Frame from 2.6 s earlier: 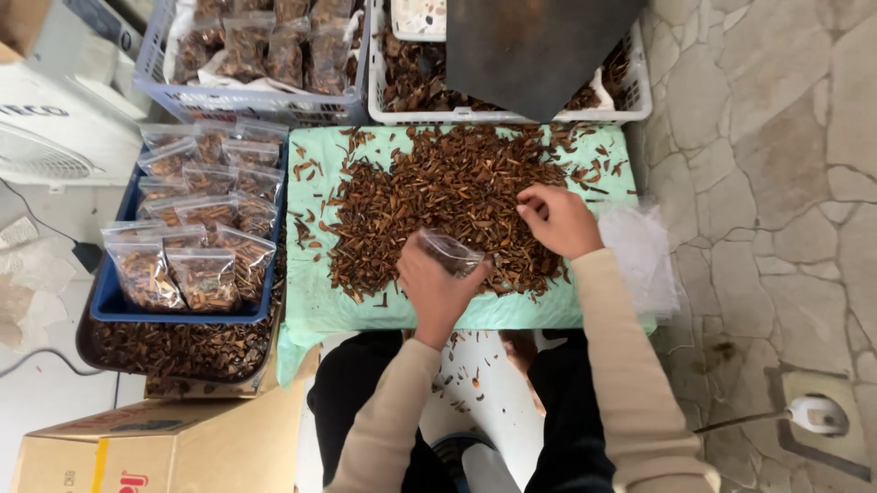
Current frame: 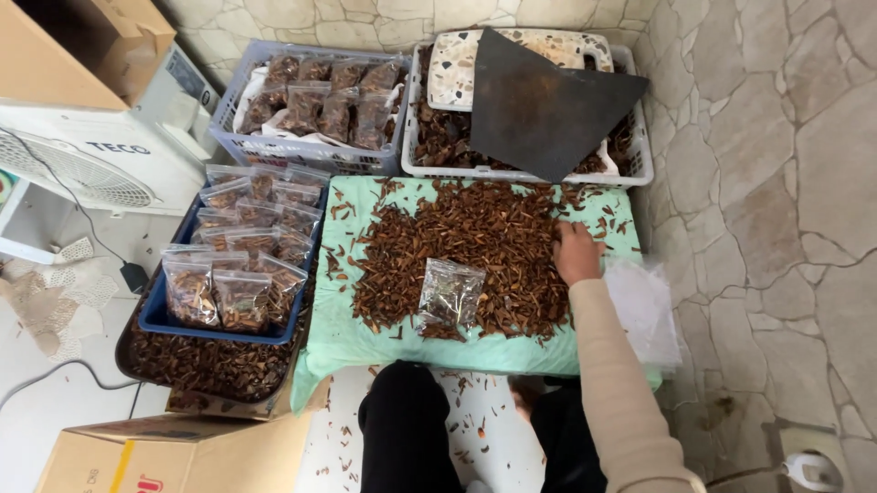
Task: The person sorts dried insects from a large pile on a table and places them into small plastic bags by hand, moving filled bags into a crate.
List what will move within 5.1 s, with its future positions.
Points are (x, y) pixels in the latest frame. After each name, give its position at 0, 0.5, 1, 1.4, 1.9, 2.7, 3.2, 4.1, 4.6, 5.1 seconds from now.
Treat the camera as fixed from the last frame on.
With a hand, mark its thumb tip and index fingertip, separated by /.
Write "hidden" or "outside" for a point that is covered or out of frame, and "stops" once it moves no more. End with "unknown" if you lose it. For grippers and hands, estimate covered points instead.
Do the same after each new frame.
small clear zip bag: (451, 297) (451, 297) (451, 297) (451, 297) (468, 283) (478, 289) (440, 272) (484, 283) (506, 289) (502, 285)
right hand: (557, 242)/(562, 229) (558, 238)/(566, 234) (561, 234)/(568, 232) (525, 230)/(529, 223) (469, 259)/(466, 253) (520, 249)/(519, 237) (526, 266)/(531, 254) (550, 248)/(544, 239) (526, 254)/(518, 249) (520, 274)/(515, 267)

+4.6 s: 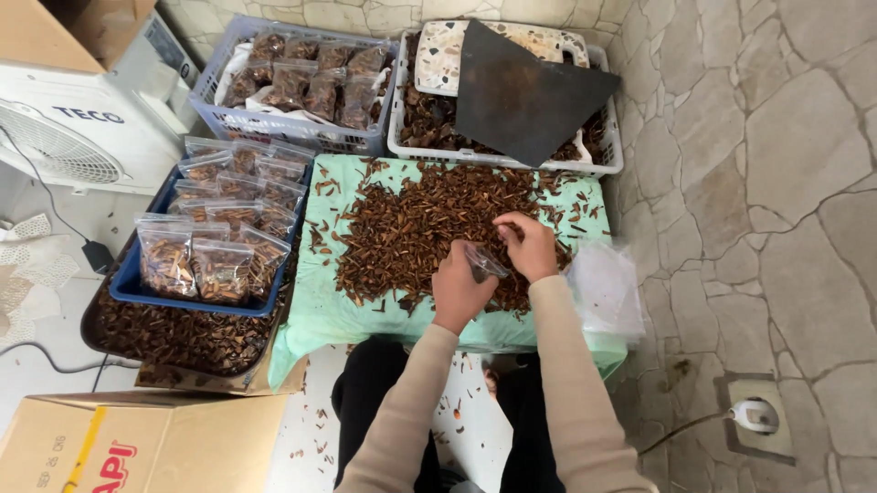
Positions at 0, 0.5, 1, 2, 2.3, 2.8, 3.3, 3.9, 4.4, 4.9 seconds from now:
small clear zip bag: (482, 264) (479, 261) (491, 269) (377, 229) (328, 243) (319, 239) (353, 235) (480, 261) (493, 265) (488, 262)
left hand: (491, 276)/(475, 253) (483, 274)/(465, 248) (488, 278)/(476, 248) (367, 227)/(340, 211) (313, 225)/(284, 222) (304, 230)/(281, 226) (340, 226)/(317, 221) (480, 263)/(463, 238) (492, 269)/(479, 245) (491, 265)/(479, 241)
right hand: (503, 226)/(495, 221) (496, 243)/(492, 236) (482, 257)/(472, 248) (380, 190)/(386, 192) (377, 201)/(382, 200) (381, 245)/(385, 239) (402, 231)/(408, 226) (500, 221)/(496, 209) (516, 215)/(521, 209) (522, 212)/(524, 204)

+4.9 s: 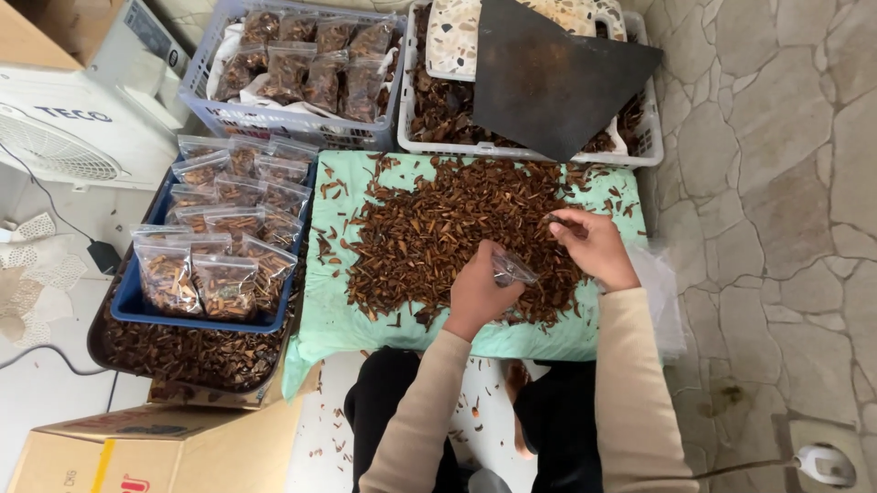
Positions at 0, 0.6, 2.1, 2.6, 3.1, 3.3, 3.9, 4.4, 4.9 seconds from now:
small clear zip bag: (511, 273) (513, 272) (482, 287) (499, 274) (517, 271) (518, 273) (457, 245) (358, 242) (401, 238)
left hand: (518, 286)/(503, 257) (520, 284)/(505, 257) (486, 301)/(471, 276) (503, 285)/(490, 261) (521, 280)/(510, 255) (522, 278)/(512, 256) (468, 256)/(445, 235) (373, 228)/(334, 229) (420, 232)/(388, 226)
right hand: (552, 223)/(554, 212) (515, 267)/(506, 259) (491, 213)/(493, 204) (540, 215)/(540, 206) (513, 259)/(502, 262) (515, 263)/(502, 266) (475, 209)/(475, 198) (470, 211)/(467, 208) (520, 207)/(517, 200)

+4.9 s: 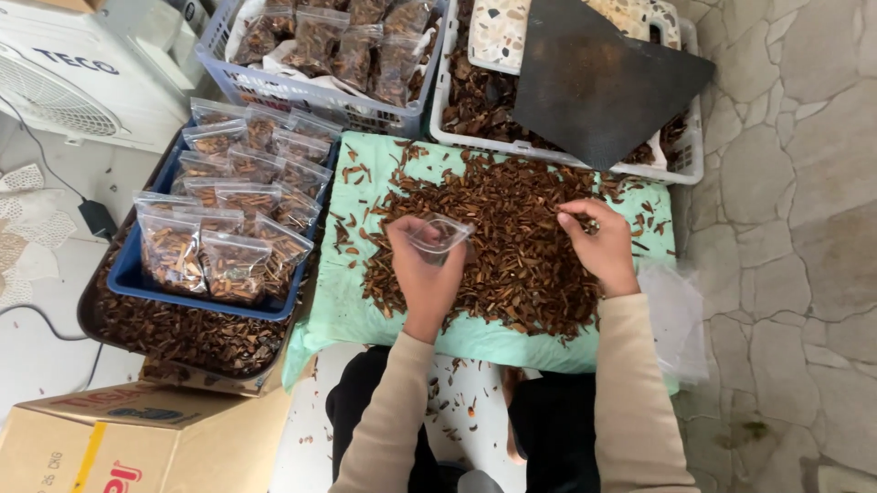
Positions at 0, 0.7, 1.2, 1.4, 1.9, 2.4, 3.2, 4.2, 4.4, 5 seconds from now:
small clear zip bag: (440, 240) (569, 285) (544, 277) (494, 261) (472, 243) (475, 241) (445, 238) (408, 246) (428, 255) (539, 316)
left hand: (461, 234)/(427, 225) (577, 296)/(564, 266) (561, 283)/(534, 254) (511, 259)/(482, 245) (485, 234)/(461, 230) (487, 231)/(460, 225) (455, 235)/(433, 224) (421, 242)/(398, 232) (442, 257)/(420, 239) (547, 322)/(541, 293)
right hand: (560, 216)/(559, 208) (575, 275)/(560, 267) (586, 233)/(583, 222) (553, 237)/(550, 219) (574, 232)/(568, 221) (601, 234)/(604, 213) (534, 229)/(527, 217) (492, 225)/(490, 220) (515, 229)/(517, 225) (589, 233)/(588, 227)

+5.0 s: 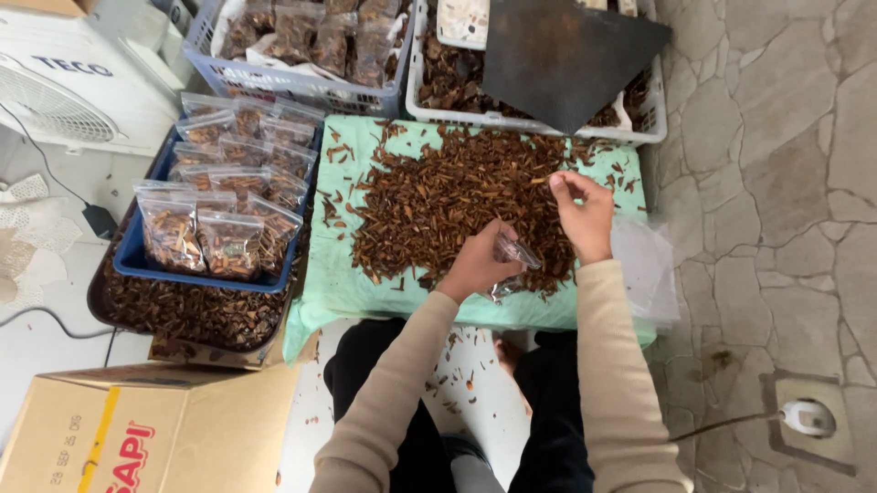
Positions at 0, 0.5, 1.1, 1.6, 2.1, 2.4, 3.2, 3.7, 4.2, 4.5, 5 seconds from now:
small clear zip bag: (514, 262) (507, 243) (504, 238) (497, 241) (482, 229) (500, 258) (491, 226) (551, 267) (537, 260) (523, 240) (504, 227)
left hand: (521, 266)/(515, 240) (524, 253)/(508, 229) (511, 244)/(500, 221) (503, 250)/(494, 226) (492, 243)/(476, 219) (508, 271)/(492, 248) (493, 235)/(479, 222) (547, 267)/(555, 255) (536, 260)/(528, 251) (523, 241)/(517, 233) (506, 233)/(494, 224)
right hand: (553, 179)/(552, 173) (507, 230)/(495, 239) (494, 185)/(492, 181) (496, 183)/(500, 186) (473, 219)/(478, 217) (488, 178)/(482, 168) (511, 199)/(509, 194) (526, 203)/(523, 197) (502, 203)/(506, 201) (529, 180)/(525, 178) (531, 172)/(523, 172)

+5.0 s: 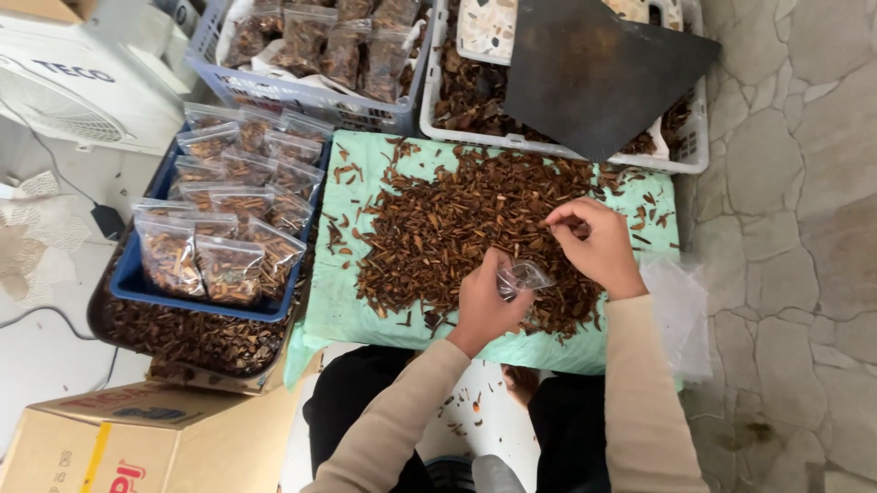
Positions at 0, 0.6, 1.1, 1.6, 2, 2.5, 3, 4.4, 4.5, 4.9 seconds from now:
small clear zip bag: (522, 279) (512, 275) (478, 265) (493, 270) (530, 278) (561, 285) (556, 281) (497, 260) (499, 263) (510, 267)
left hand: (524, 286)/(512, 276) (516, 275)/(501, 268) (486, 266)/(469, 258) (497, 274)/(481, 265) (530, 281)/(519, 270) (557, 293)/(549, 276) (554, 290)/(543, 274) (496, 268)/(485, 258) (496, 268)/(486, 257) (510, 274)/(497, 262)
right hand: (556, 220)/(547, 221) (532, 215)/(520, 213) (484, 204)/(488, 190) (510, 215)/(522, 213) (567, 222)/(579, 234) (576, 228)/(583, 230) (543, 216)/(556, 224) (517, 199)/(521, 203) (515, 206)/(517, 206) (521, 228)/(521, 229)

